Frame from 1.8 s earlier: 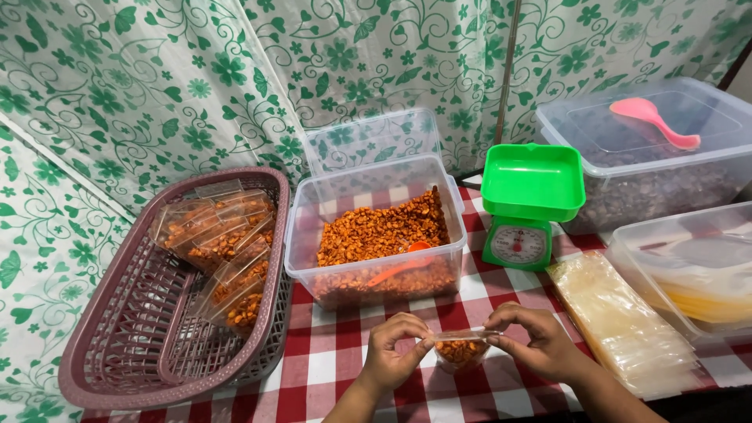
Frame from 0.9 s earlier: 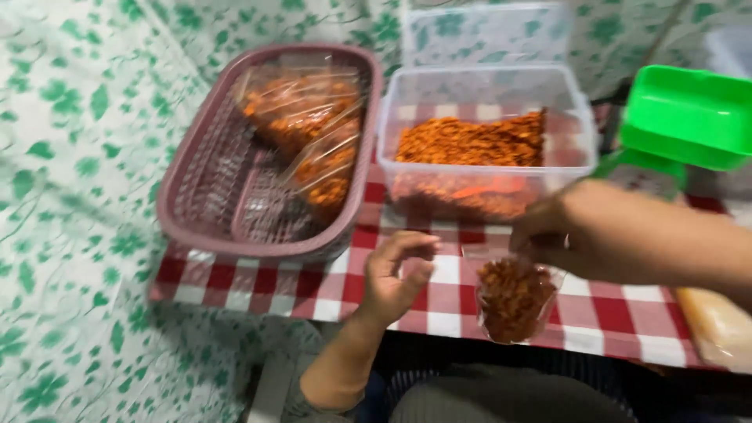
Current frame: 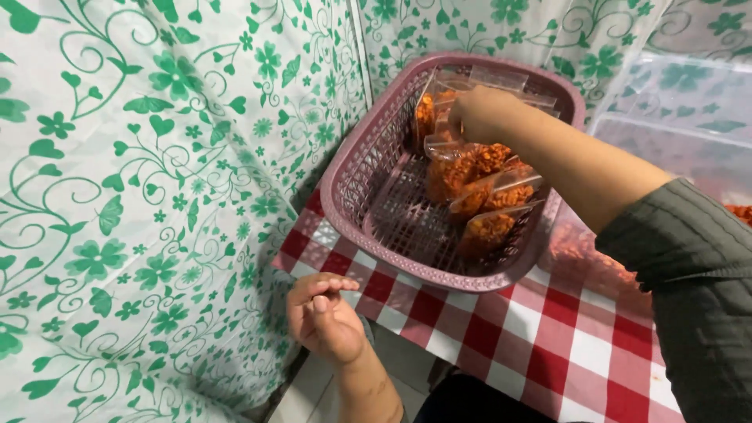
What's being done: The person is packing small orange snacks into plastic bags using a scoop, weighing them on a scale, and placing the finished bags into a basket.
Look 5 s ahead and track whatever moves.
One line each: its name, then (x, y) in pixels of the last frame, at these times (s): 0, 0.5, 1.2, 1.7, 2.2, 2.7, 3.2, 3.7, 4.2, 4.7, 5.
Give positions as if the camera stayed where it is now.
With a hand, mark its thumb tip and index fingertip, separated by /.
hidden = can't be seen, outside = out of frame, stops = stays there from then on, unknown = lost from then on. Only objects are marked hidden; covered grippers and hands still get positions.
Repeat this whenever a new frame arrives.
filled clear bag of orange snacks: (449, 170) (434, 155) stops
left hand: (320, 298)/(327, 289) (354, 303)/(352, 291) outside outside outside outside (633, 224)/outside outside outside outside outside
right hand: (472, 132)/(460, 147) (497, 178)/(478, 147) outside outside outside outside outside outside outside outside outside

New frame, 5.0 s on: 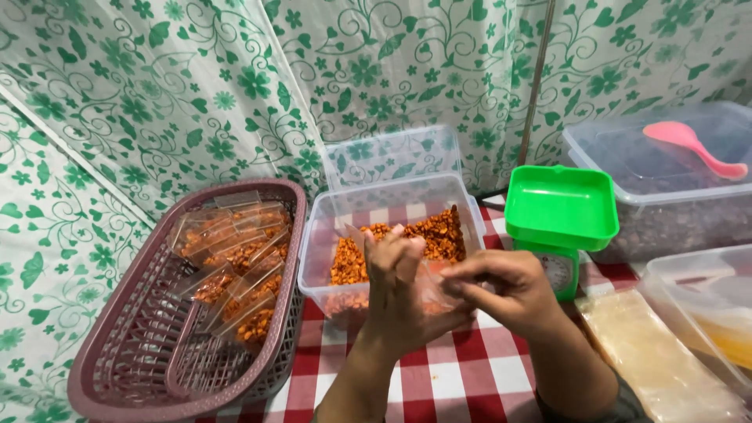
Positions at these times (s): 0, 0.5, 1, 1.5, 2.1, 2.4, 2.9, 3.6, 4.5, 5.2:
clear plastic zip bag: (409, 276) (411, 268) (418, 268) (419, 268) (424, 270) (427, 280) (421, 274) (408, 259) (426, 259) (431, 235)
left hand: (481, 305)/(417, 245) (474, 294)/(428, 252) (477, 311)/(432, 252) (473, 312)/(441, 268) (466, 319)/(441, 273) (448, 304)/(430, 265) (466, 298)/(433, 260) (436, 265)/(438, 255) (434, 269)/(400, 235) (412, 271)/(344, 217)
right hand: (452, 288)/(446, 277) (445, 278)/(450, 270) (443, 305)/(462, 292) (462, 304)/(450, 304) (453, 310)/(438, 313) (440, 305)/(441, 298) (458, 278)/(473, 279) (428, 287)/(430, 258) (447, 284)/(447, 241) (453, 269)/(462, 224)

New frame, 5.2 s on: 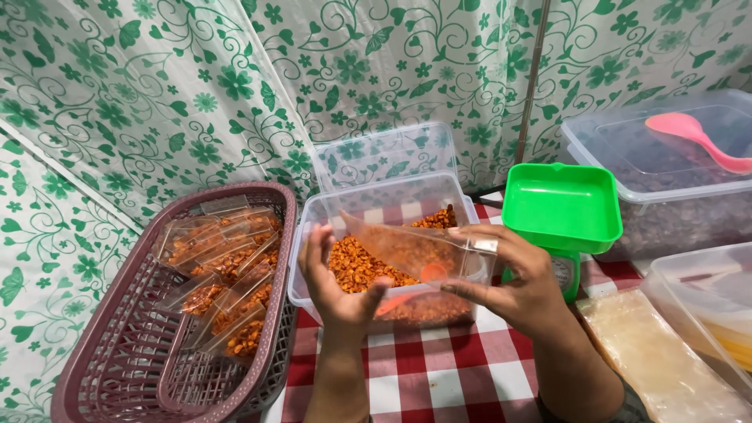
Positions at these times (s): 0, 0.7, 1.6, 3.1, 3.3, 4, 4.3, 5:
left hand: (399, 287)/(326, 231) (357, 263)/(334, 225) (341, 254)/(331, 257) (335, 258)/(338, 260) (335, 261)/(327, 252) (335, 257)/(334, 257) (338, 258)/(337, 258) (336, 259)/(339, 251)
right hand: (443, 286)/(451, 238) (439, 285)/(444, 240) (439, 293)/(442, 246) (455, 285)/(457, 239) stops

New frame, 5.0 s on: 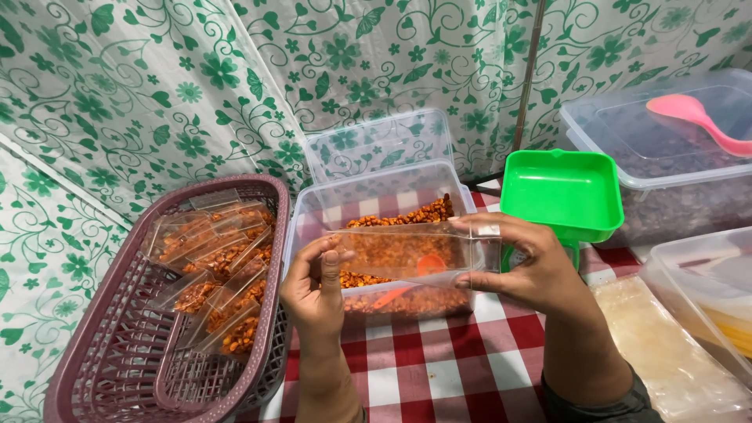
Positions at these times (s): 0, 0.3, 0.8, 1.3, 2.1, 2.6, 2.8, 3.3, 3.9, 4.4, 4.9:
clear plastic zip bag: (411, 255) (407, 254) (409, 254) (416, 260) (419, 274) (420, 275) (420, 274) (413, 207) (385, 251) (334, 243) (333, 251)
left hand: (329, 255)/(333, 246) (326, 252)/(332, 250) (330, 250)/(336, 250) (345, 273)/(347, 259) (350, 276)/(345, 283) (350, 286)/(345, 283) (349, 290)/(343, 281) (409, 262)/(371, 244) (427, 271)/(408, 237) (375, 242)/(315, 215) (358, 241)/(305, 212)
right hand: (454, 282)/(455, 229) (451, 284)/(452, 228) (451, 283)/(454, 229) (477, 285)/(473, 228) (484, 294)/(470, 239) (485, 294)/(471, 239) (485, 293)/(471, 239) (442, 253)/(459, 212) (415, 271)/(409, 252) (463, 229)/(456, 206) (446, 256)/(450, 259)

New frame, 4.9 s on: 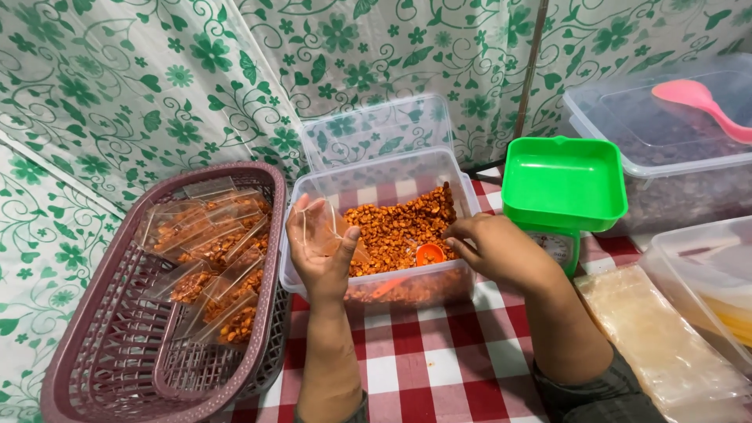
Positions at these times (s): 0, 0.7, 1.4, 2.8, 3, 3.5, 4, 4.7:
clear plastic zip bag: (331, 239) (292, 235) (291, 235) (315, 227) (316, 224) (322, 218) (366, 211) (321, 231)
orange plastic scoop: (410, 273) (410, 273) (408, 272) (366, 228) (377, 222) (405, 158) (409, 99) (337, 126)
left hand: (357, 228)/(302, 199) (313, 232)/(257, 206) (315, 231)/(258, 203) (338, 215)/(282, 190) (342, 214)/(286, 188) (352, 199)/(298, 167) (397, 199)/(361, 173) (340, 201)/(308, 180)
right hand: (447, 243)/(451, 246) (433, 248)/(430, 236) (397, 274)/(393, 273) (359, 221)/(363, 229) (362, 213)/(377, 209) (401, 119)/(407, 123) (404, 49)/(413, 45) (332, 149)/(314, 145)

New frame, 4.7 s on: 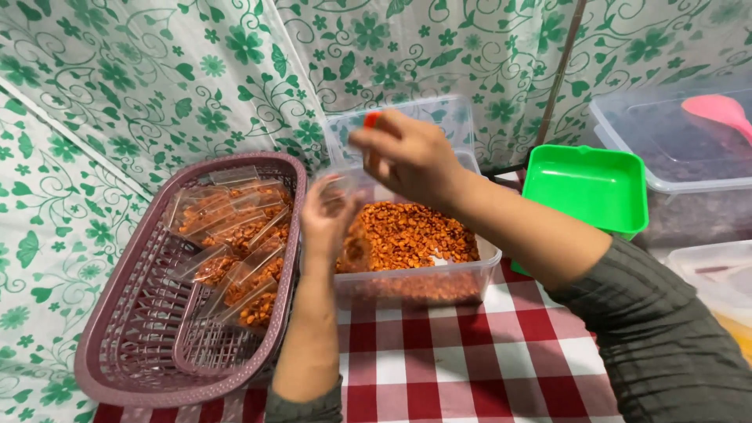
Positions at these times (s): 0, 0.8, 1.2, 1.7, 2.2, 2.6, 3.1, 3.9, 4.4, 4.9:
clear plastic zip bag: (347, 226) (337, 224) (336, 224) (346, 221) (379, 213) (367, 239) (337, 226) (337, 223) (340, 227) (366, 223)
orange plastic scoop: (372, 127) (375, 225) (382, 226) (412, 160) (428, 101) (379, 150) (382, 192) (380, 234) (398, 191) (432, 121)
left hand: (367, 198)/(336, 176) (362, 218)/(329, 194) (360, 218)/(327, 195) (377, 202)/(342, 177) (413, 196)/(386, 173) (403, 189)/(384, 185) (367, 218)/(329, 191) (368, 221)/(331, 197) (366, 221)/(332, 199) (395, 213)/(365, 188)
right hand: (365, 148)/(349, 144) (366, 224)/(369, 218) (376, 208)/(378, 210) (408, 124)/(410, 128) (427, 48)/(429, 50) (341, 191)/(339, 186) (367, 185)/(372, 187) (367, 223)/(379, 227) (389, 151)/(392, 160) (442, 66)/(441, 76)

